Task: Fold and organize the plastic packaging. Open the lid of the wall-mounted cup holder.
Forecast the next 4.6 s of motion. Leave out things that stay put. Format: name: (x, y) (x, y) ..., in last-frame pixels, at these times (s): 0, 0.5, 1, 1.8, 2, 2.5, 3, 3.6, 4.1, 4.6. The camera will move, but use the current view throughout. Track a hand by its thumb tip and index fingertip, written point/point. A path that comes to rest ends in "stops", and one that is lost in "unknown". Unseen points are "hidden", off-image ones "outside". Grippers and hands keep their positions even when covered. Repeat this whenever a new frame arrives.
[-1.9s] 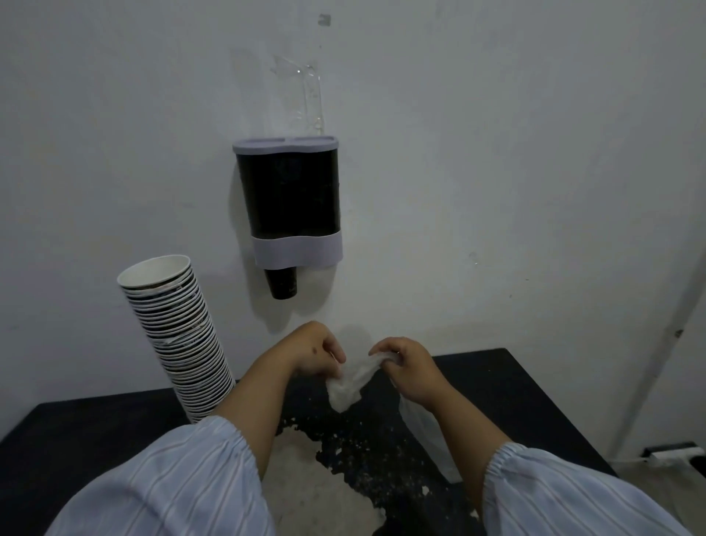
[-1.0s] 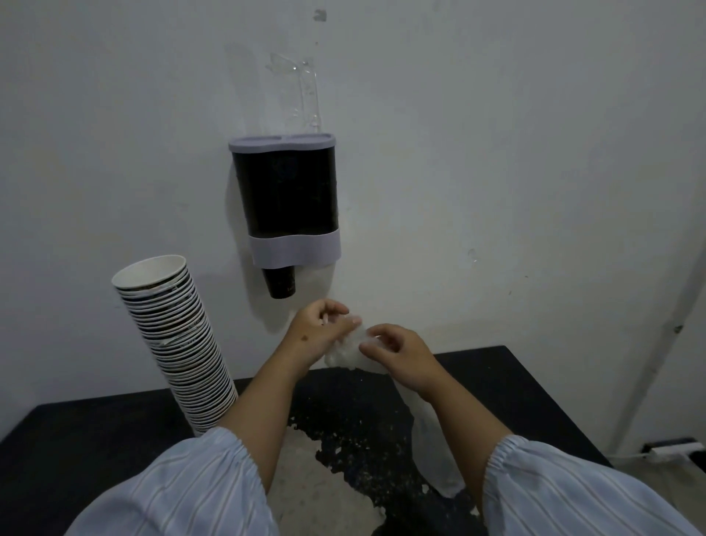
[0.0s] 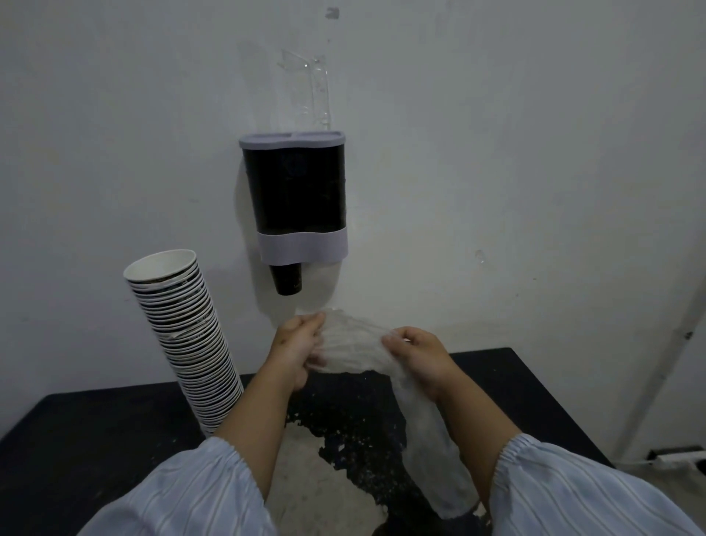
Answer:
clear plastic packaging sleeve: (413, 402) (399, 399) (432, 433) (458, 434) stops
lavender cup holder lid: (292, 139) (292, 139) (292, 139) (292, 139) (292, 139) (292, 139) (296, 138) (326, 136) (395, 214) (455, 387)
left hand: (324, 314)/(326, 323) (399, 377)/(397, 373) (421, 387)/(405, 371) (394, 353)/(392, 342) (359, 294)/(356, 284) (294, 178)/(279, 166) (271, 144)/(247, 139) (292, 145)/(268, 131) (350, 227)/(351, 228) (418, 403)/(398, 385)
right hand: (381, 337)/(383, 347) (413, 321)/(396, 332) (441, 388)/(439, 378) (439, 362)/(440, 350) (400, 302)/(402, 292) (333, 173)/(346, 163) (314, 139)/(334, 129) (353, 141)/(371, 127) (423, 233)/(441, 215) (482, 413)/(497, 389)

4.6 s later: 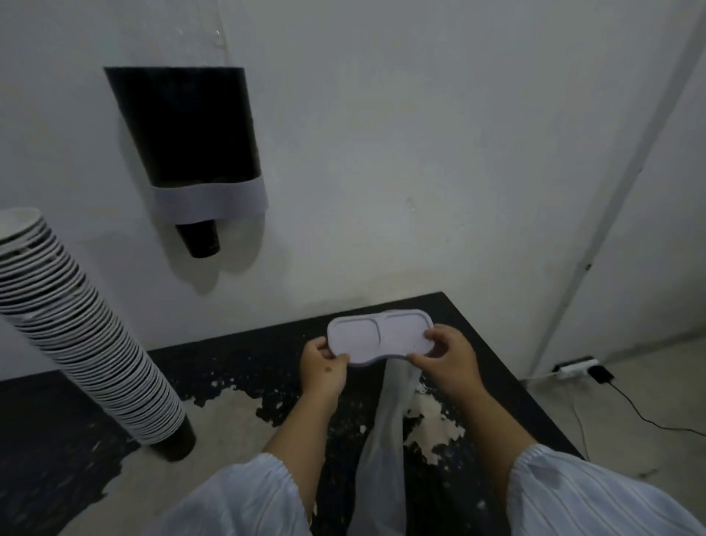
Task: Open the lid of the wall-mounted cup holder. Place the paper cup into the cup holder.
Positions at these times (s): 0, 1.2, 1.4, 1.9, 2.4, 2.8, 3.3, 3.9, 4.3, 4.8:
lavender cup holder lid: (379, 336) (382, 433) (382, 433) hidden hidden hidden hidden hidden hidden hidden
taller stack of paper cups: (46, 296) (46, 296) (46, 296) (46, 296) (70, 304) (70, 302) (77, 303) (65, 291) (69, 294) (51, 258)
left hand: (347, 355)/(328, 340) (300, 430)/(283, 416) (246, 426)/(228, 414) (136, 412)/(85, 409) (121, 375)/(88, 342) (120, 373)/(95, 344) (124, 373)/(98, 344) (121, 364)/(91, 331) (125, 365)/(94, 333) (105, 339)/(64, 296)
right hand: (408, 356)/(422, 332) (372, 397)/(379, 375) (312, 378)/(320, 357) (142, 384)/(167, 334) (74, 382)/(112, 318) (65, 382)/(108, 318) (69, 379)/(108, 321) (68, 372)/(106, 312) (65, 370)/(106, 315) (49, 336)/(89, 280)

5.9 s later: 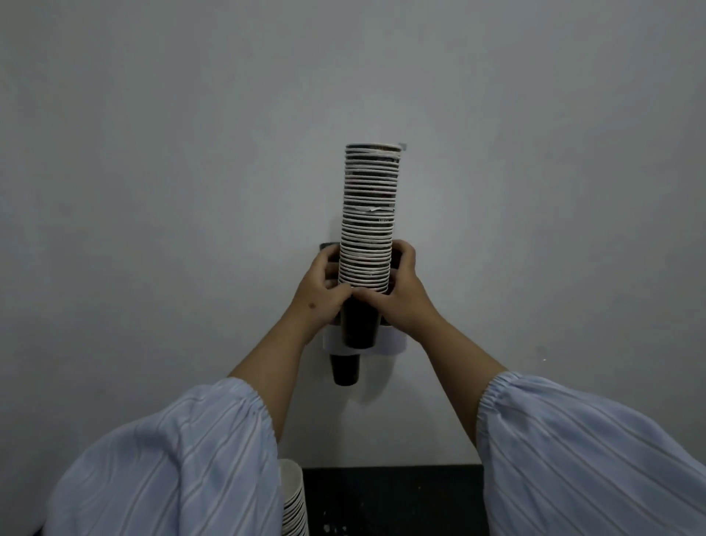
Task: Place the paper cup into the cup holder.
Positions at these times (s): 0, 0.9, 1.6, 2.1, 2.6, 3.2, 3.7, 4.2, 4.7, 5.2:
taller stack of paper cups: (367, 238) (393, 140) (383, 235) (386, 297) (387, 299) (387, 303) stops
shorter stack of paper cups: (291, 500) (291, 500) (291, 500) (291, 500) (291, 500) (291, 500) (291, 500) (291, 500) (291, 500) (277, 529)
left hand: (355, 280)/(348, 243) (381, 176)/(370, 157) (383, 228)/(365, 205) (379, 233)/(373, 229) (373, 238)/(371, 248) (377, 248)/(371, 249) (378, 248)/(367, 256) (370, 263)/(367, 240) (312, 332)/(309, 320) (246, 478)/(245, 478)
right hand: (348, 288)/(382, 241) (386, 185)/(410, 147) (384, 237)/(395, 218) (388, 237)/(393, 229) (388, 241)/(394, 250) (387, 249)/(400, 253) (391, 254)/(397, 256) (393, 273)/(392, 241) (338, 356)/(344, 317) (289, 491)/(308, 449)

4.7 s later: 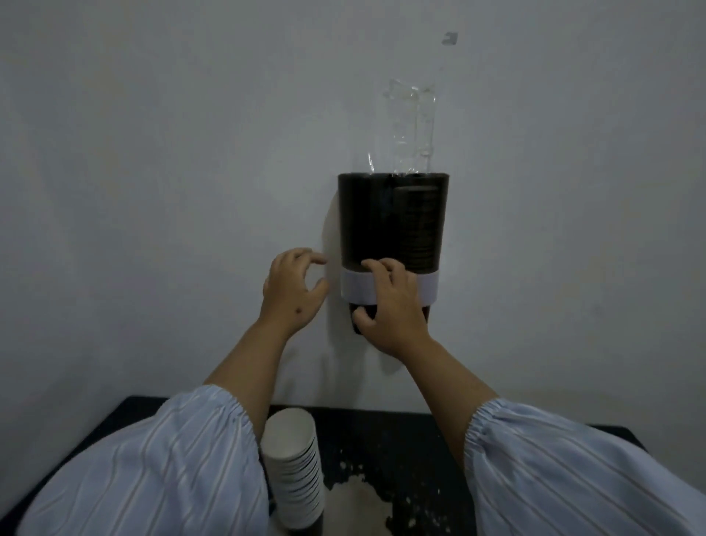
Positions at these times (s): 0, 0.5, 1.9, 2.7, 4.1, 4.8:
shorter stack of paper cups: (296, 473) (288, 486) (329, 273) (347, 26) (365, 251) (366, 247)
left hand: (326, 278)/(325, 264) (256, 425)/(257, 423) (317, 278)/(309, 252) (332, 58)/(313, 21) (352, 168)/(356, 180) (396, 301)/(391, 281)
right hand: (356, 307)/(365, 262) (299, 444)/(322, 400) (334, 258)/(347, 238) (354, 71)/(381, 13) (360, 175)/(376, 181) (419, 295)/(422, 261)

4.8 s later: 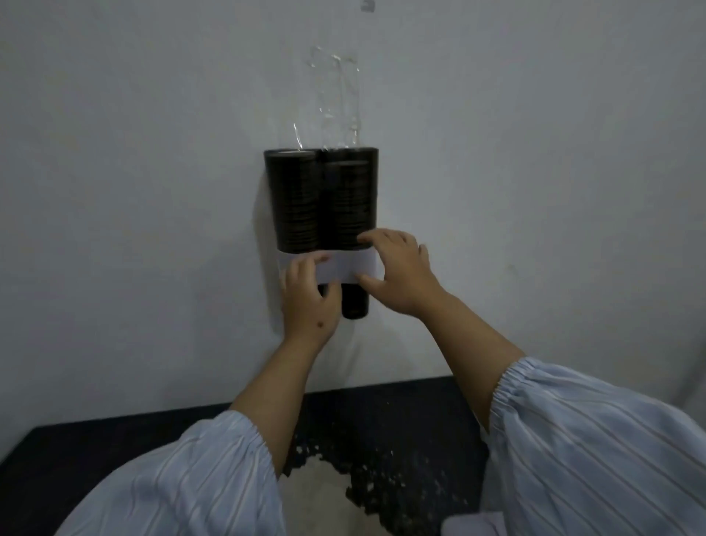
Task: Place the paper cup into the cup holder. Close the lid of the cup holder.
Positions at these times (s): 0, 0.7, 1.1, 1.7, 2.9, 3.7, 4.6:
lavender cup holder lid: (483, 525) outside outside (490, 480) (327, 134) (318, 139) (322, 144)
left hand: (336, 279)/(329, 260) (465, 520)/(436, 491) outside (434, 498)/(412, 468) (272, 165)/(270, 140) (275, 146)/(268, 135) (289, 139)/(266, 138)
right hand: (358, 270)/(358, 236) (507, 514)/(510, 476) outside/(532, 525) (505, 496)/(504, 475) (351, 169)/(366, 150) (340, 147)/(359, 134) (340, 147)/(377, 125)

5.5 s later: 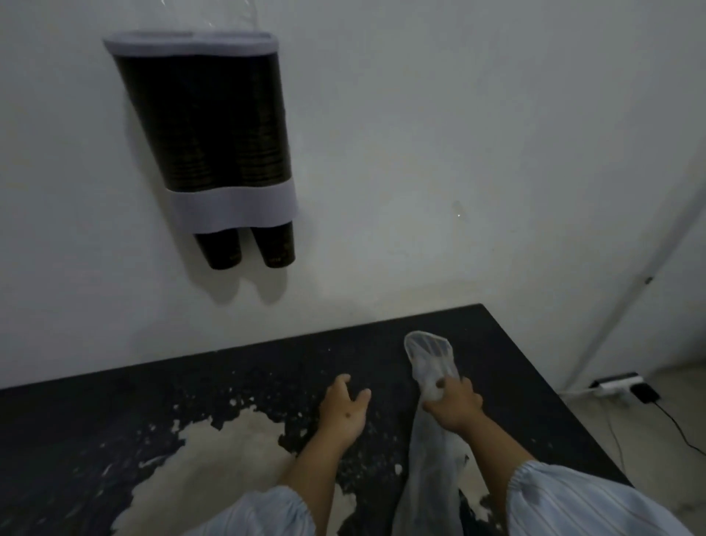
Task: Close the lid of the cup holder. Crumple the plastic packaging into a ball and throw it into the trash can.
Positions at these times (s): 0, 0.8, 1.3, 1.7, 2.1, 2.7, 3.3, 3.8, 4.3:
clear plastic packaging sleeve: (435, 442) (410, 424) (423, 426) (408, 454) (446, 447) (414, 431) (387, 411) (342, 421) (348, 401)
left hand: (366, 385)/(349, 374) (406, 372)/(407, 375) (396, 317)/(391, 316) (378, 319)/(382, 302) (381, 331)/(372, 292) (323, 240)/(319, 223) (355, 284)/(333, 233) (332, 244)/(328, 245) (338, 231)/(333, 267)
right hand: (419, 399)/(435, 383) (417, 381)/(416, 386) (403, 329)/(399, 310) (405, 311)/(398, 291) (416, 304)/(424, 286) (413, 235)/(410, 243) (399, 245)/(397, 232) (365, 277)/(372, 257) (401, 245)/(400, 264)

